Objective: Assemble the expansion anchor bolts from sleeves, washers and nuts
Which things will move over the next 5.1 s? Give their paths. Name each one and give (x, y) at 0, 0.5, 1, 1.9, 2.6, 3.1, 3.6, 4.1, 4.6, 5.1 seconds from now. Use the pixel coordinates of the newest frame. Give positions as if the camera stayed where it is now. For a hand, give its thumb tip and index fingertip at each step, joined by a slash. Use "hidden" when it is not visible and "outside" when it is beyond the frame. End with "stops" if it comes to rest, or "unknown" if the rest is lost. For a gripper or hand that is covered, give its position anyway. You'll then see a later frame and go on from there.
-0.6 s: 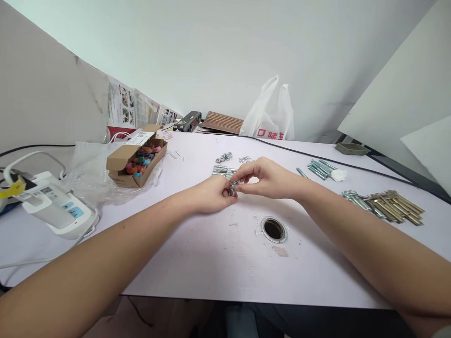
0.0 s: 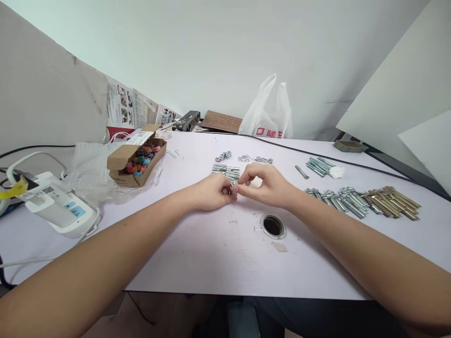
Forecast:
silver anchor bolt with sleeve: (232, 189) (233, 186) (233, 188) (231, 187) (232, 189) (236, 186) (309, 196) stops
silver threaded bolt: (302, 172) (302, 172) (302, 172) (302, 172) (302, 172) (302, 172) (302, 171) (302, 171) (258, 165) (234, 188)
left hand: (238, 198)/(225, 200) (236, 200)/(234, 201) (235, 198)/(232, 200) (236, 200)/(232, 199) (236, 198)/(227, 201) (238, 194)/(230, 198) (243, 191)/(239, 192) (241, 189)/(237, 191) (244, 183)/(243, 187) (242, 191)/(233, 197)
right hand: (235, 190)/(239, 190) (242, 177)/(247, 187) (243, 172)/(246, 192) (248, 167)/(248, 188) (233, 188)/(233, 190) (234, 181)/(238, 184) (291, 188)/(306, 188) (301, 170)/(309, 173) (261, 171)/(264, 180) (245, 169)/(246, 175)

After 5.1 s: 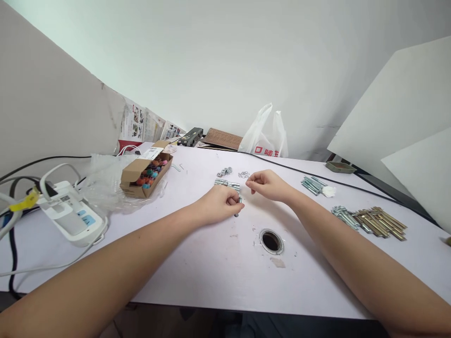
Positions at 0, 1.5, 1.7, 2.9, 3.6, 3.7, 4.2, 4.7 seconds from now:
silver expansion sleeve: hidden (240, 190) (238, 191) (231, 199) stops
flat silver washer: hidden hidden hidden hidden (247, 178) (243, 176) (234, 194) hidden
right hand: (247, 186)/(247, 191) (245, 185)/(242, 187) (242, 185)/(240, 188) (248, 178)/(249, 178) (247, 179)/(251, 181) (244, 177)/(247, 180) (233, 193)/(235, 197) (249, 178)/(248, 178)

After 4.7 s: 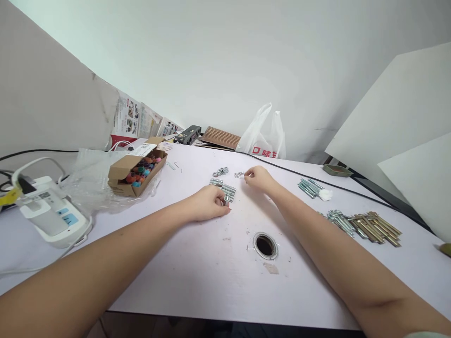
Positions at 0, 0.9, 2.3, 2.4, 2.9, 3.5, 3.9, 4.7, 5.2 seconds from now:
small spring washer: (245, 176) (226, 193) hidden hidden hidden hidden hidden hidden hidden
silver hex nut: hidden hidden hidden (212, 173) (215, 168) (228, 194) (225, 196) stops
right hand: (244, 178)/(243, 178) (227, 195)/(236, 199) (213, 178)/(211, 176) (213, 179)/(212, 177) (215, 170)/(214, 170) (229, 195)/(228, 195) (228, 198)/(225, 197) (239, 187)/(238, 203) (244, 181)/(237, 200)

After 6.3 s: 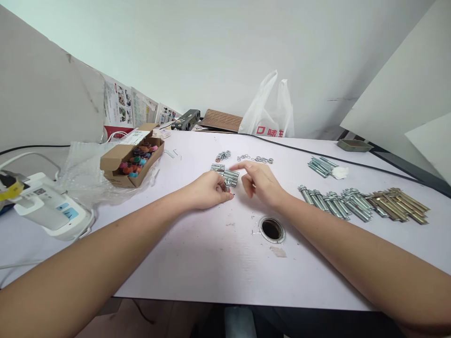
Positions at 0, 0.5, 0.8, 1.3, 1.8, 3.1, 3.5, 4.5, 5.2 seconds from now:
silver threaded bolt: (227, 188) (228, 184) (263, 188) (301, 196) stops
silver expansion sleeve: (242, 190) (255, 191) (263, 191) (303, 198) stops
silver hex nut: (228, 184) (230, 180) (261, 177) (296, 188) stops
silver threaded bolt: hidden hidden hidden hidden (320, 167) (232, 185) (231, 188) (227, 183) (228, 181)
left hand: (234, 195)/(224, 196) (234, 195)/(222, 196) (242, 197)/(233, 193) (239, 192)/(231, 197) (238, 193)/(231, 197) (237, 188)/(223, 194) (233, 195)/(227, 200) (235, 189)/(224, 194) (235, 188)/(223, 193)
right hand: (245, 162)/(233, 180) (229, 184)/(228, 185) (256, 182)/(273, 188) (306, 175)/(320, 177) (317, 174)/(325, 176) (253, 178)/(249, 182) (232, 174)/(239, 178) (238, 171)/(234, 172) (235, 165)/(231, 167)

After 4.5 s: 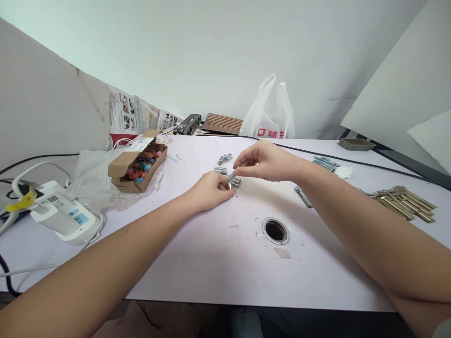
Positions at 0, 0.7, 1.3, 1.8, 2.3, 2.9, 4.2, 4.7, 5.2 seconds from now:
silver expansion sleeve: (232, 176) (232, 173) (233, 180) (232, 183) (232, 187) stops
flat silver washer: hidden hidden hidden hidden (268, 162) (260, 159) (231, 185) stops
right hand: (239, 174)/(236, 175) (237, 169)/(233, 171) (242, 186)/(229, 181) (246, 176)/(239, 173) (270, 163)/(269, 163) (260, 159)/(266, 163) (239, 162)/(245, 165) (242, 165)/(249, 167) (249, 159)/(255, 162)

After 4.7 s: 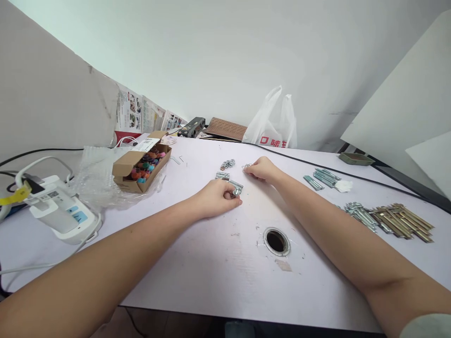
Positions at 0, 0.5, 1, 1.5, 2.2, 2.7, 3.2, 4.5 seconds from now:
small spring washer: hidden hidden (250, 172) (248, 168) (239, 170) hidden hidden hidden
silver hex nut: hidden hidden hidden hidden hidden hidden (220, 166) (237, 191)
right hand: (245, 172)/(252, 175) (253, 167)/(258, 170) (251, 173)/(259, 180) (250, 168)/(254, 174) (236, 171)/(247, 180) (222, 165)/(224, 163) (224, 168)/(221, 168) (246, 192)/(236, 190)

